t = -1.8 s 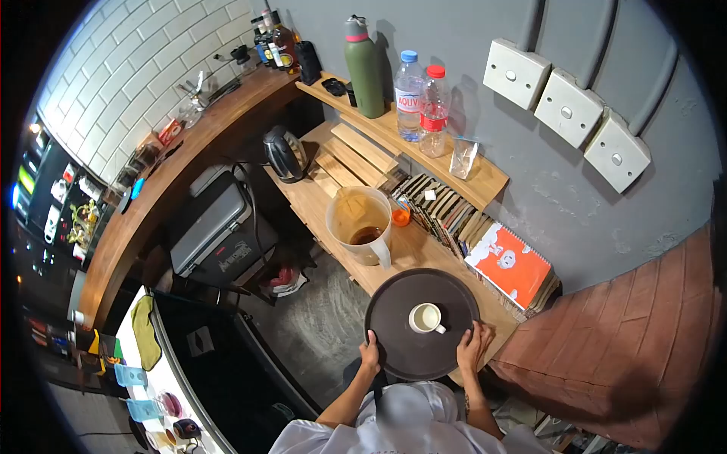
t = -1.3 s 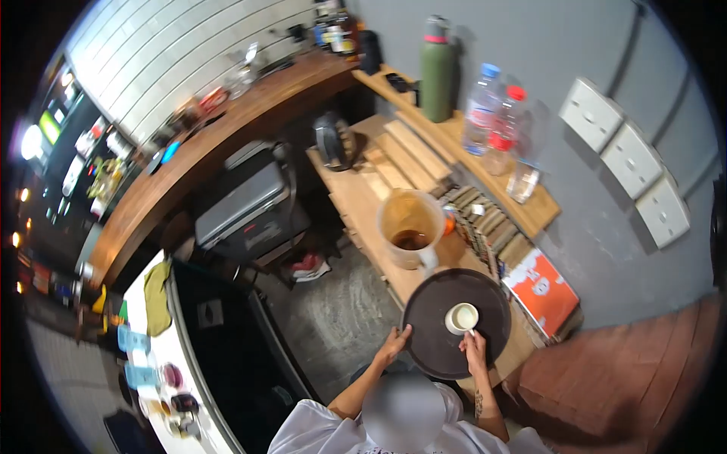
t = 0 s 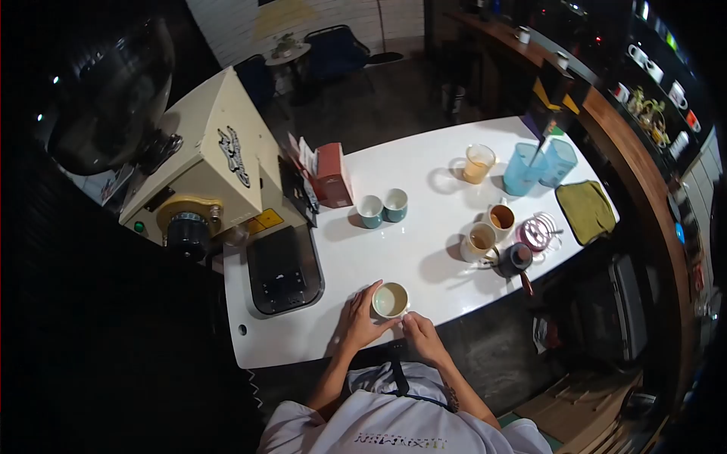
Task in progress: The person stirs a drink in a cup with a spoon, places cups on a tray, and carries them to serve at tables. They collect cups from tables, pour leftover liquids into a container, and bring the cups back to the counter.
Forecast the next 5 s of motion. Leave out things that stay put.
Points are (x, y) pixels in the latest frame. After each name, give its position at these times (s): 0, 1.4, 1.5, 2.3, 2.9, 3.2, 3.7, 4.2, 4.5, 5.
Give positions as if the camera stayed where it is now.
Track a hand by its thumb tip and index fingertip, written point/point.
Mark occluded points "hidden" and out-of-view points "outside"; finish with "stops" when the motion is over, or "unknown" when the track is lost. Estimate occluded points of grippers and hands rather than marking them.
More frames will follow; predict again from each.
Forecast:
cream ceramic mug: (390, 301) (337, 245) stops
cup with gold handle: (478, 241) (478, 241) (478, 241) (442, 236) (479, 323) (527, 398) outside outside outside outside
left hand: (398, 320)/(379, 281) (422, 268)/(420, 233) (459, 266)/(454, 229) (454, 256)/(449, 225) (474, 352)/(495, 310) (514, 421)/(546, 391) outside outside outside (514, 444)/(500, 443)
right hand: (407, 315)/(405, 330) (525, 303)/(530, 297) (529, 297)/(541, 285) (526, 285)/(533, 274) (484, 356)/(491, 344) (513, 415)/(517, 421) outside outside outside outside

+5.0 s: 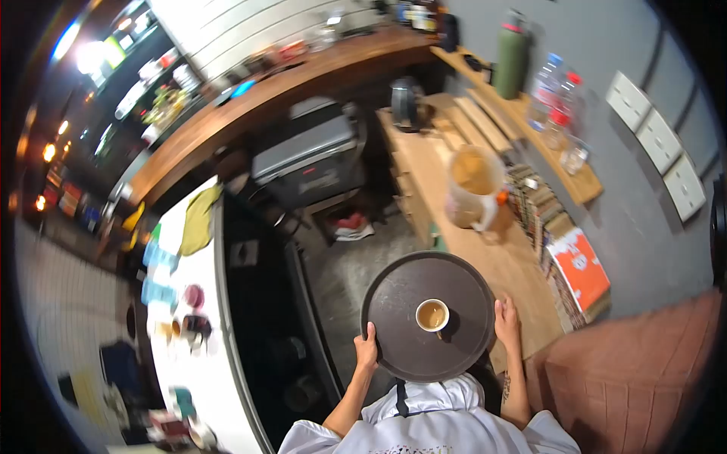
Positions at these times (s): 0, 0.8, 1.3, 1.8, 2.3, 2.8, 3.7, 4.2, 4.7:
round dark serving tray: (428, 316) outside outside outside outside outside outside (128, 442) (115, 422)
cup with gold handle: (432, 316) outside outside outside outside outside outside (130, 441) (116, 422)
left hand: (370, 321)/(379, 329) outside outside outside outside outside outside (135, 453)/outside (120, 436)/(126, 436)
right hand: (498, 301)/(502, 296) (294, 452)/(303, 450) outside outside outside outside outside (125, 425)/(129, 422) (111, 405)/(114, 405)

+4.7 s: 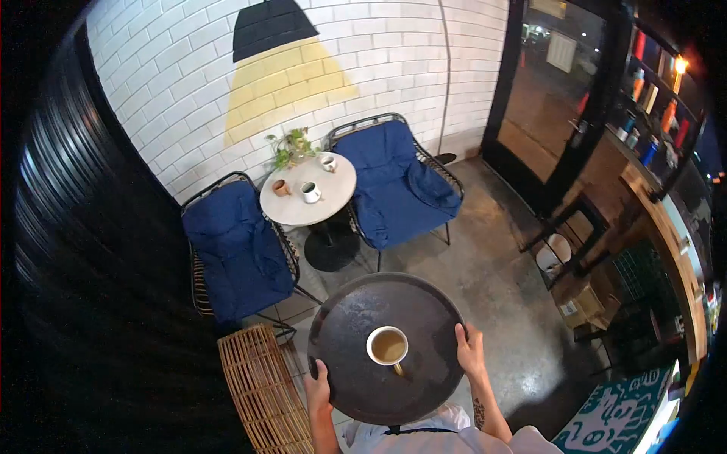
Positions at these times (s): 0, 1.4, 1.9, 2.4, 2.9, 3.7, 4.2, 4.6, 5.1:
round dark serving tray: (387, 347) (288, 209) (288, 216) (294, 217) (294, 214) (286, 240) (285, 232) (283, 220) (282, 216)
cup with gold handle: (387, 346) (287, 215) (289, 221) (296, 221) (286, 190) (308, 184) stops
white ceramic mug: (310, 192) (308, 190) (328, 183) (324, 169) (326, 169) (326, 169) (326, 169) (330, 176) (335, 167)
left hand: (318, 356)/(325, 356) (252, 220)/(256, 234) (257, 225)/(260, 240) (261, 228)/(267, 243) (264, 227)/(272, 239) (257, 249)/(264, 270) (257, 239)/(261, 258) (254, 225)/(259, 247) (247, 223)/(252, 241)
right hand: (458, 325)/(460, 335) (309, 189)/(309, 176) (325, 188)/(326, 173) (320, 173)/(320, 156) (291, 197)/(283, 183) (306, 191)/(308, 177) (310, 186)/(311, 172) (336, 182)/(336, 187) (343, 171)/(342, 179)

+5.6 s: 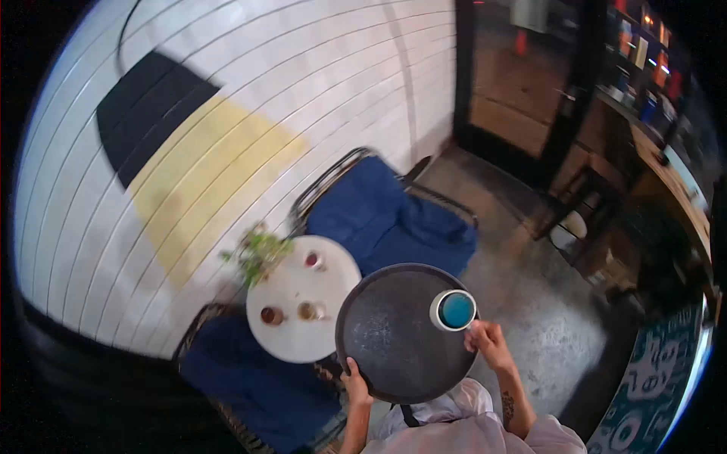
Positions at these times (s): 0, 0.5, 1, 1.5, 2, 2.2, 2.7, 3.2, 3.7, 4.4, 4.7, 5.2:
round dark serving tray: (407, 333) (559, 303) (580, 265) (570, 234) (562, 250) (566, 253) (570, 256) (567, 255) (616, 252) (629, 416) outside hidden
white ceramic mug: (454, 310) (592, 299) (628, 249) (614, 214) (581, 225) (575, 230) (583, 222) (590, 214) (637, 234) (635, 413) outside hidden
left hand: (348, 356)/(354, 359) (521, 294)/(515, 301) (554, 254)/(544, 264) (550, 221)/(544, 234) (549, 240)/(540, 260) (554, 245)/(546, 264) (556, 252)/(553, 268) (548, 250)/(543, 265) (600, 226)/(587, 235) (650, 374)/(639, 378) (641, 433)/(630, 435) unknown
right hand: (474, 323)/(472, 342) (595, 317)/(586, 332) (629, 266)/(626, 276) (617, 227)/(615, 234) (584, 231)/(582, 233) (579, 230)/(580, 231) (583, 230)/(584, 233) (596, 221)/(594, 225) (639, 247)/(637, 254) unknown

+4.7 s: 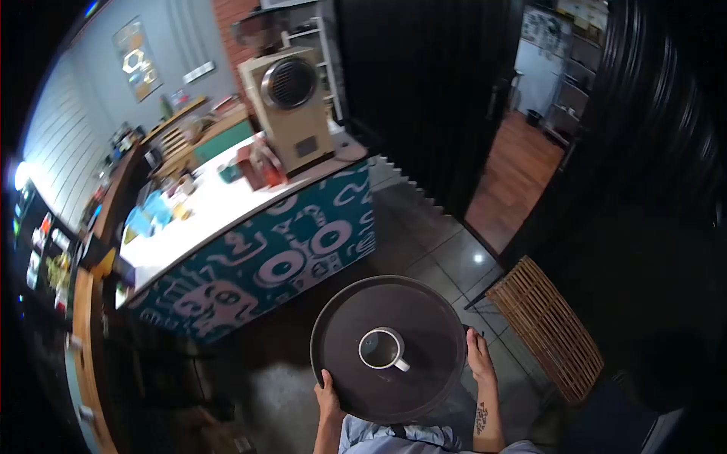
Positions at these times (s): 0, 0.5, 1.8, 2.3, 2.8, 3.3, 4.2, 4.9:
round dark serving tray: (389, 348) (440, 226) (380, 95) (335, 92) (288, 98) (249, 111) (222, 128) (221, 128)
white ceramic mug: (381, 348) (441, 222) (382, 93) (335, 90) (287, 95) (247, 108) (220, 127) (219, 125)
left hand: (322, 369)/(333, 368) (390, 215)/(394, 227) (355, 98)/(361, 102) (321, 97)/(325, 102) (281, 103)/(285, 107) (239, 119)/(244, 123) (213, 140)/(219, 144) (215, 139)/(220, 144)
right hand: (471, 328)/(460, 328) (496, 230)/(490, 239) (404, 83)/(407, 91) (350, 78)/(352, 82) (296, 85)/(294, 88) (257, 97)/(256, 98) (230, 113)/(228, 111) (222, 124)/(223, 124)

